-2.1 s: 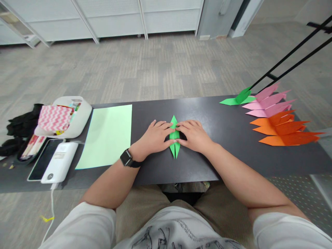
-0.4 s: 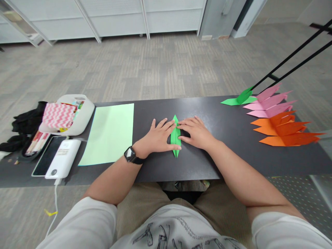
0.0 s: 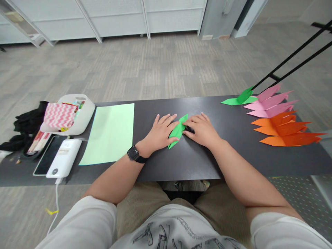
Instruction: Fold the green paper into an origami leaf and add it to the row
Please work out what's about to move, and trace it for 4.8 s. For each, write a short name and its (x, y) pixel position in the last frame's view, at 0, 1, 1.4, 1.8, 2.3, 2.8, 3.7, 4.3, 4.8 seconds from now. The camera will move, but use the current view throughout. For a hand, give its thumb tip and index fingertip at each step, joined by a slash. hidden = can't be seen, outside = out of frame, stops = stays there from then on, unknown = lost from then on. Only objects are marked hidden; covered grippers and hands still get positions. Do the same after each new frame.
green origami paper leaf: (178, 131) (186, 119) (180, 122) (181, 130) (181, 130) (177, 136) (175, 137) (172, 143) (174, 143)
left hand: (177, 139)/(180, 124) (165, 112)/(159, 101) (177, 125)/(177, 124) (179, 128)/(174, 132) (178, 127)/(175, 129) (175, 125)/(171, 129) (169, 117)/(163, 123) (172, 123)/(169, 123) (171, 128)/(170, 127)
right hand: (184, 132)/(182, 126) (191, 121)/(192, 122) (183, 130)/(185, 123) (184, 130)/(186, 129) (183, 132)/(186, 131) (179, 138)/(183, 137) (176, 138)/(182, 137) (179, 132)/(177, 126) (176, 136)/(173, 130)

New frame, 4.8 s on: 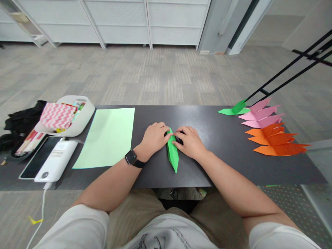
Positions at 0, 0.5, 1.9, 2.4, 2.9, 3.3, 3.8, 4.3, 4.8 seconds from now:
green origami paper leaf: (172, 149) (173, 148) (178, 143) (180, 140) (179, 139) stops
left hand: (170, 134)/(169, 133) (171, 139)/(172, 133) (174, 143)/(178, 145) (177, 147)/(179, 143) (175, 139)/(177, 139) (174, 138)/(177, 138) (177, 139)/(177, 139) (177, 134)/(174, 133) (175, 134)/(176, 123)
right hand: (174, 142)/(172, 136) (176, 141)/(173, 131) (181, 137)/(179, 124) (189, 138)/(179, 138) (183, 140)/(179, 138) (183, 138)/(179, 138) (184, 139)/(180, 140) (182, 134)/(182, 135) (182, 135)/(180, 121)

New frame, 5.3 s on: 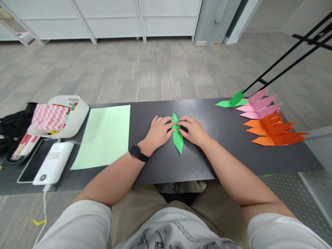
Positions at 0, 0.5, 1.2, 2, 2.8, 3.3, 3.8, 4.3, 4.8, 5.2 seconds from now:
green origami paper leaf: (177, 133) (177, 133) (177, 134) (177, 134) (177, 134) (177, 134) (177, 134) (177, 133) (179, 129) (179, 123)
left hand: (174, 130)/(176, 126) (174, 130)/(178, 123) (175, 129)/(177, 125) (175, 130)/(177, 125) (174, 130)/(176, 123) (175, 130)/(174, 128) (174, 130)/(172, 127) (175, 129)/(171, 118) (178, 128)/(175, 126) (174, 124)/(166, 109)
right hand: (179, 130)/(175, 126) (179, 130)/(176, 128) (179, 129)/(177, 123) (180, 130)/(178, 122) (180, 131)/(178, 123) (180, 130)/(178, 125) (180, 130)/(178, 122) (180, 126)/(178, 121) (183, 124)/(182, 113) (181, 124)/(182, 123)

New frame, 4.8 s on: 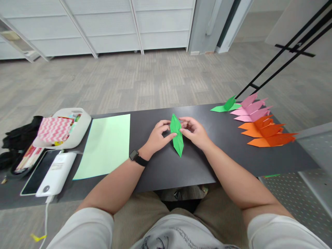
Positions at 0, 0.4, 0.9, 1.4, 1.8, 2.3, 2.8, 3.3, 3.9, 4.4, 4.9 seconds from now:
green origami paper leaf: (177, 135) (177, 129) (181, 138) (173, 124) (180, 131) (175, 137) (175, 136) (174, 131) stops
left hand: (176, 134)/(173, 132) (171, 130)/(164, 117) (170, 132)/(175, 129) (171, 131)/(166, 130) (174, 134)/(172, 129) (170, 133)/(171, 137) (171, 140)/(172, 138) (171, 138)/(171, 140) (170, 135)/(172, 129) (171, 136)/(172, 134) (172, 137)/(175, 133)
right hand: (180, 130)/(179, 120) (178, 130)/(179, 129) (182, 129)/(176, 135) (180, 133)/(177, 123) (181, 130)/(181, 130) (180, 134)/(175, 135) (179, 138)/(176, 139) (178, 138)/(176, 138) (177, 135)/(172, 126) (176, 135)/(172, 131) (177, 135)/(172, 132)

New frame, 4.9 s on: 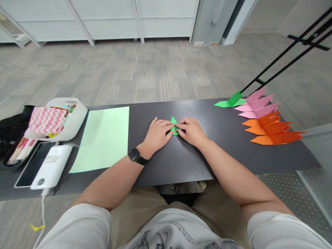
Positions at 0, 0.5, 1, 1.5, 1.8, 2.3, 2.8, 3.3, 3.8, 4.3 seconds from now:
left hand: (173, 132)/(176, 128) (173, 132)/(174, 129) (168, 131)/(174, 132) (164, 135)/(173, 139) (163, 132)/(173, 134) (171, 138)/(176, 137) (177, 145)/(180, 137) (173, 137)/(175, 135) (164, 136)/(172, 138) (165, 136)/(172, 137)

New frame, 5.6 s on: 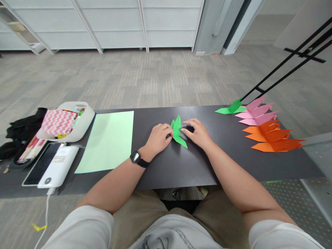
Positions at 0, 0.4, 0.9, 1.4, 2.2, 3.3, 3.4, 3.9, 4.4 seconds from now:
green origami paper leaf: (177, 133) (179, 136) (177, 138) (174, 131) (177, 137) (175, 134) (176, 134) (176, 139) (177, 142)
left hand: (170, 136)/(172, 137) (167, 135)/(174, 134) (175, 138)/(172, 138) (171, 134)/(170, 133) (174, 137)/(173, 136) (177, 134)/(177, 135) (177, 134)/(177, 136) (178, 137)/(176, 138) (180, 138)/(176, 139)
right hand: (182, 129)/(182, 124) (182, 131)/(183, 130) (180, 136)/(180, 135) (177, 138)/(176, 135) (179, 135)/(179, 136) (185, 136)/(181, 130) (187, 135)/(182, 131) (186, 136)/(181, 133) (188, 135)/(185, 130)

